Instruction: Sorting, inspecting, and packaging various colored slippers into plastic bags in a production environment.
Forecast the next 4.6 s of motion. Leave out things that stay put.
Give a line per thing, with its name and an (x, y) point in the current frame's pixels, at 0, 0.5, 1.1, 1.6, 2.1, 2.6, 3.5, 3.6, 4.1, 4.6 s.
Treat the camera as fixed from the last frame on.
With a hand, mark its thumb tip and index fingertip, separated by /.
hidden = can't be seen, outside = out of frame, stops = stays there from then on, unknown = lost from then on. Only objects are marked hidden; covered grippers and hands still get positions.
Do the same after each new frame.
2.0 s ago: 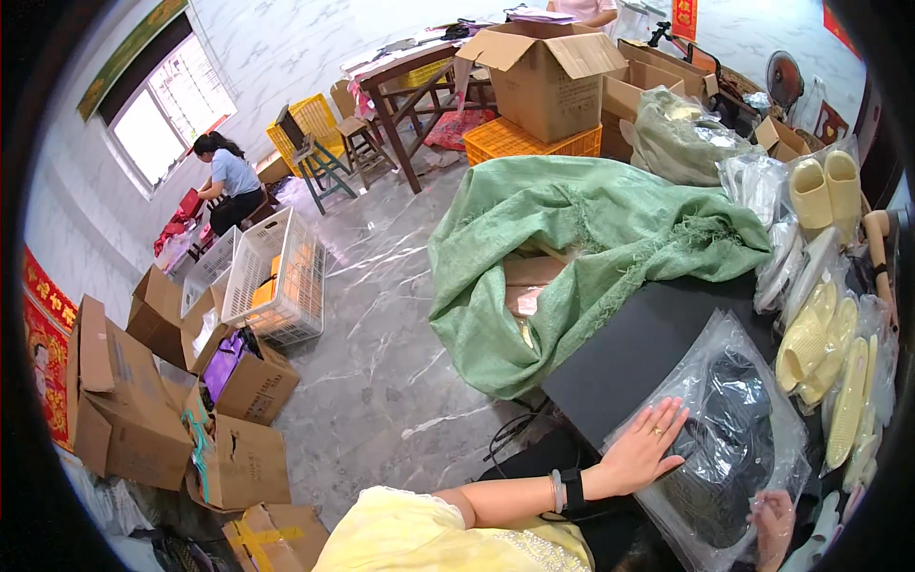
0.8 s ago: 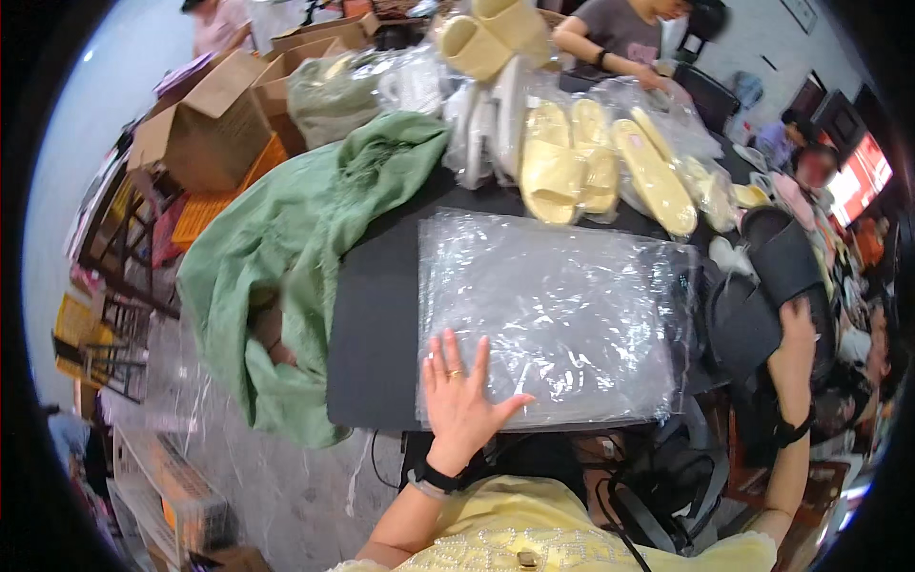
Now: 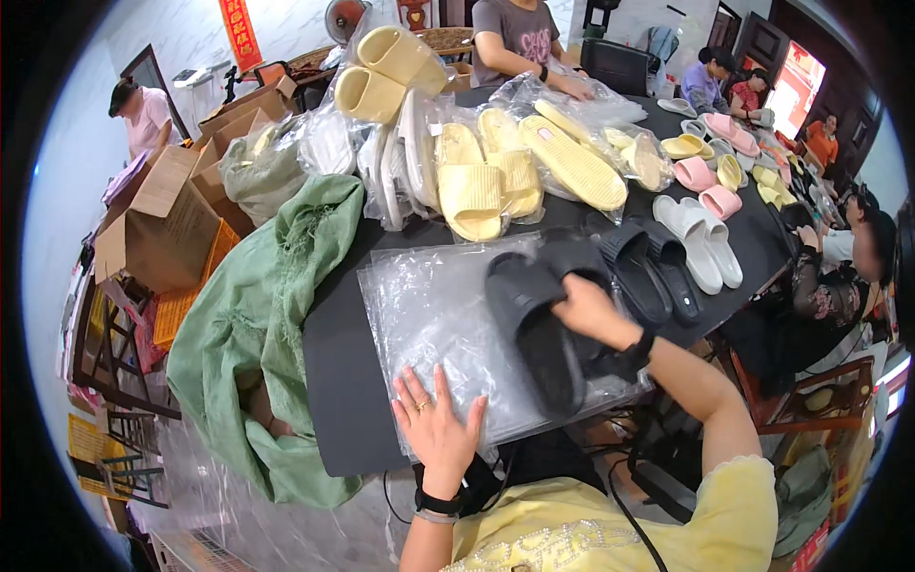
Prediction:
pair of black slippers: (550, 315) (461, 360) (519, 383) (645, 277) (653, 250) stops
pair of yellow slippers: (575, 157) (575, 157) (575, 157) (575, 157) (575, 158) (603, 132) (504, 305) (504, 305) (494, 332) (500, 331)
clear plastic bag: (575, 154) (575, 154) (575, 154) (575, 154) (575, 156) (597, 124) (511, 312) (511, 312) (509, 330) (520, 333)
left hand: (481, 401)/(435, 369) (487, 409)/(444, 379) (467, 408)/(428, 372) (478, 408)/(423, 374) (483, 404)/(428, 375) (480, 403)/(431, 374) (459, 410)/(436, 391) (448, 404)/(441, 401) (410, 412)/(419, 416) (423, 414)/(423, 429)
right hand: (557, 304)/(567, 292) (477, 358)/(465, 344) (529, 384)/(519, 369) (642, 271)/(637, 263) (628, 217)/(630, 204) (627, 172)/(635, 173) (622, 296)/(633, 266) (634, 278)/(648, 261) (617, 229)/(600, 248) (612, 335)/(608, 345)

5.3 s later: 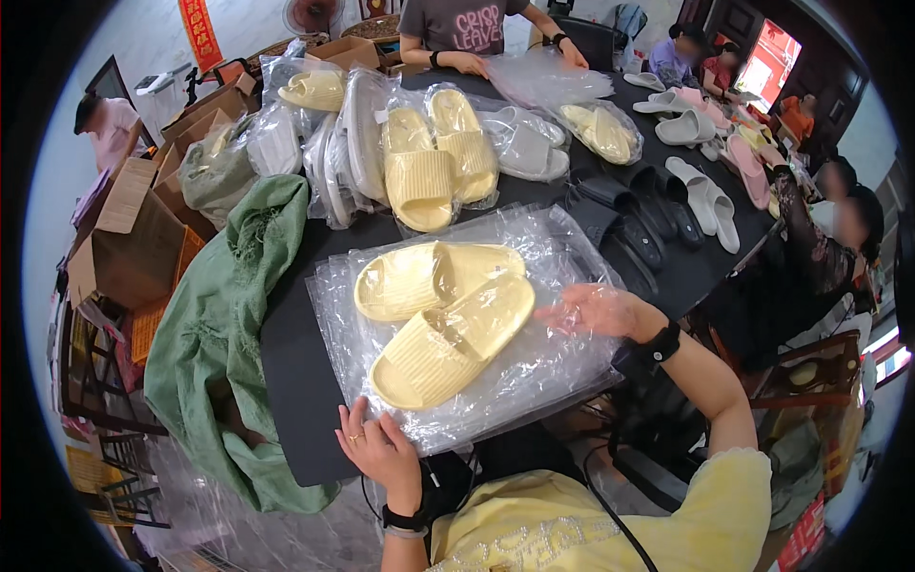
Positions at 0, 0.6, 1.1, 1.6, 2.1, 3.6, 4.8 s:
clear plastic bag: (479, 322) (477, 327) (481, 330) (484, 331) (483, 331) (468, 315) (458, 321)
right hand: (569, 292)/(555, 303) (604, 302)/(595, 311) (615, 346)/(614, 350) (594, 348)/(586, 335) (578, 355)/(586, 333) (563, 202)/(530, 218) (573, 315)/(560, 297)

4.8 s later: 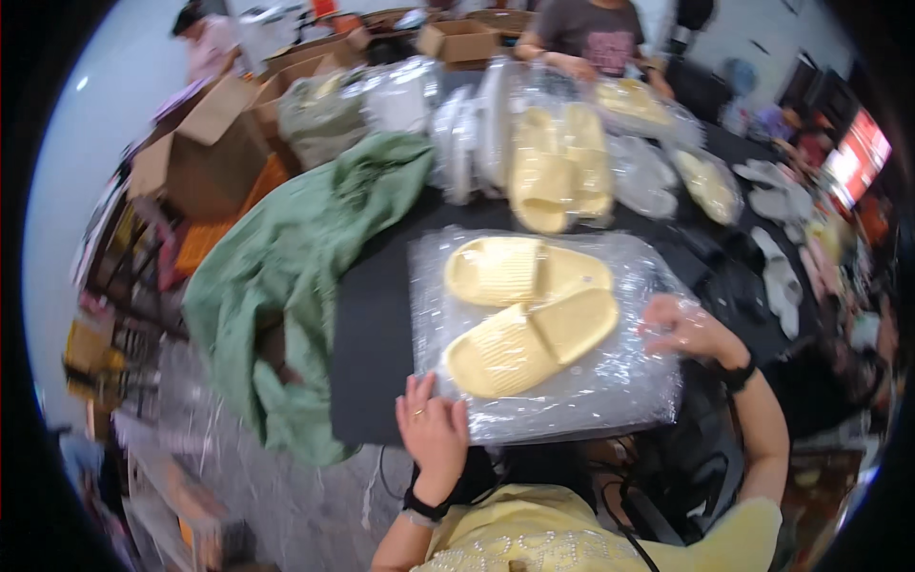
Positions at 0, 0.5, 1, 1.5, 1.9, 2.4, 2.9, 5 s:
pair of yellow slippers: (529, 312) (529, 312) (527, 315) (523, 317) (680, 300) (738, 267) (679, 329) (752, 264)
left hand: (457, 406)/(448, 402) (466, 407)/(449, 371) (521, 394)/(472, 360) (519, 392)/(470, 359) (541, 403)/(480, 355) (528, 410)/(477, 362) (499, 397)/(476, 363) (504, 401)/(465, 367)
right hand: (650, 352)/(642, 333) (624, 325)/(622, 308) (569, 344)/(550, 308) (548, 324)/(534, 305) (694, 306)/(689, 287) (746, 297)/(751, 260) (690, 341)/(672, 324) (757, 253)/(746, 263)

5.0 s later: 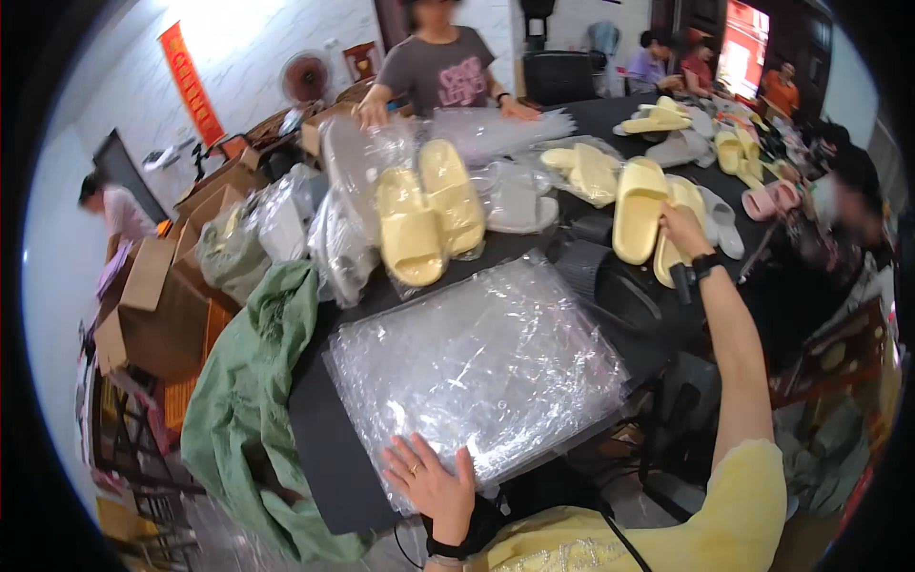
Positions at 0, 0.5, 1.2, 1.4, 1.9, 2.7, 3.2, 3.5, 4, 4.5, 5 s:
pair of yellow slippers: (658, 217) (650, 235) stops
white slippers in clear bag: (340, 250) (340, 250) (362, 225) (477, 212) (448, 399) (433, 381) (436, 402) (446, 404) (450, 381) stops
left hand: (461, 454)/(413, 439) (470, 449)/(421, 437) (465, 451)/(415, 440) (477, 448)/(426, 432) (461, 451)/(411, 436) (378, 482)/(368, 473) (370, 487)/(375, 479) (379, 481)/(378, 478) (383, 480)/(385, 481) (380, 480)/(364, 470) (376, 484)/(379, 477)
right hand: (660, 203)/(656, 218) (427, 290)/(417, 264) (411, 222)/(410, 223) (572, 172)/(562, 159) (340, 410)/(331, 358) (511, 306)/(504, 290) (528, 335)/(507, 318) (517, 339)/(508, 333) (520, 283)/(517, 284) (536, 303)/(532, 312) (530, 316)/(530, 319)

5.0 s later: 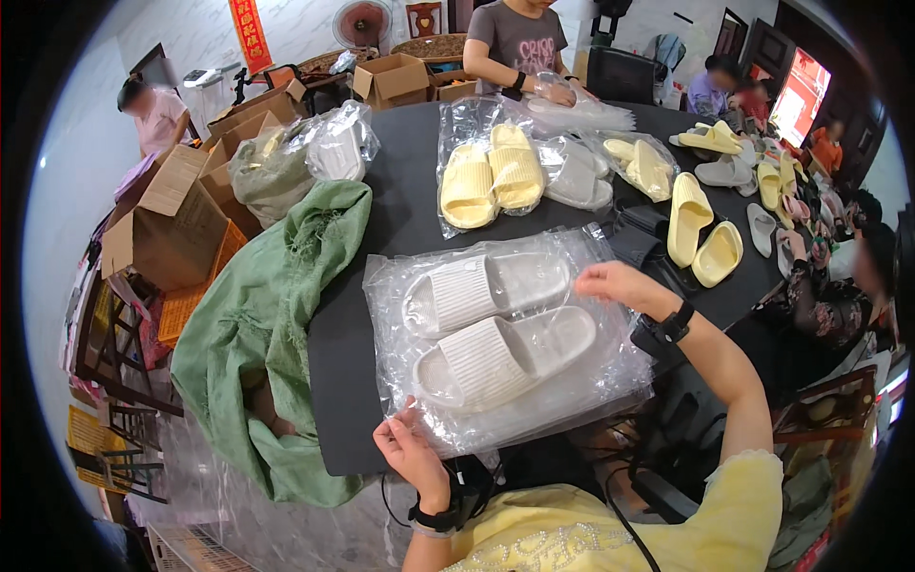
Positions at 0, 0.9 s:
white slippers in clear bag: (496, 329) (530, 337)
left hand: (392, 423)/(396, 417) (431, 415)/(429, 420)
right hand: (580, 284)/(576, 287) (624, 253)/(616, 266)

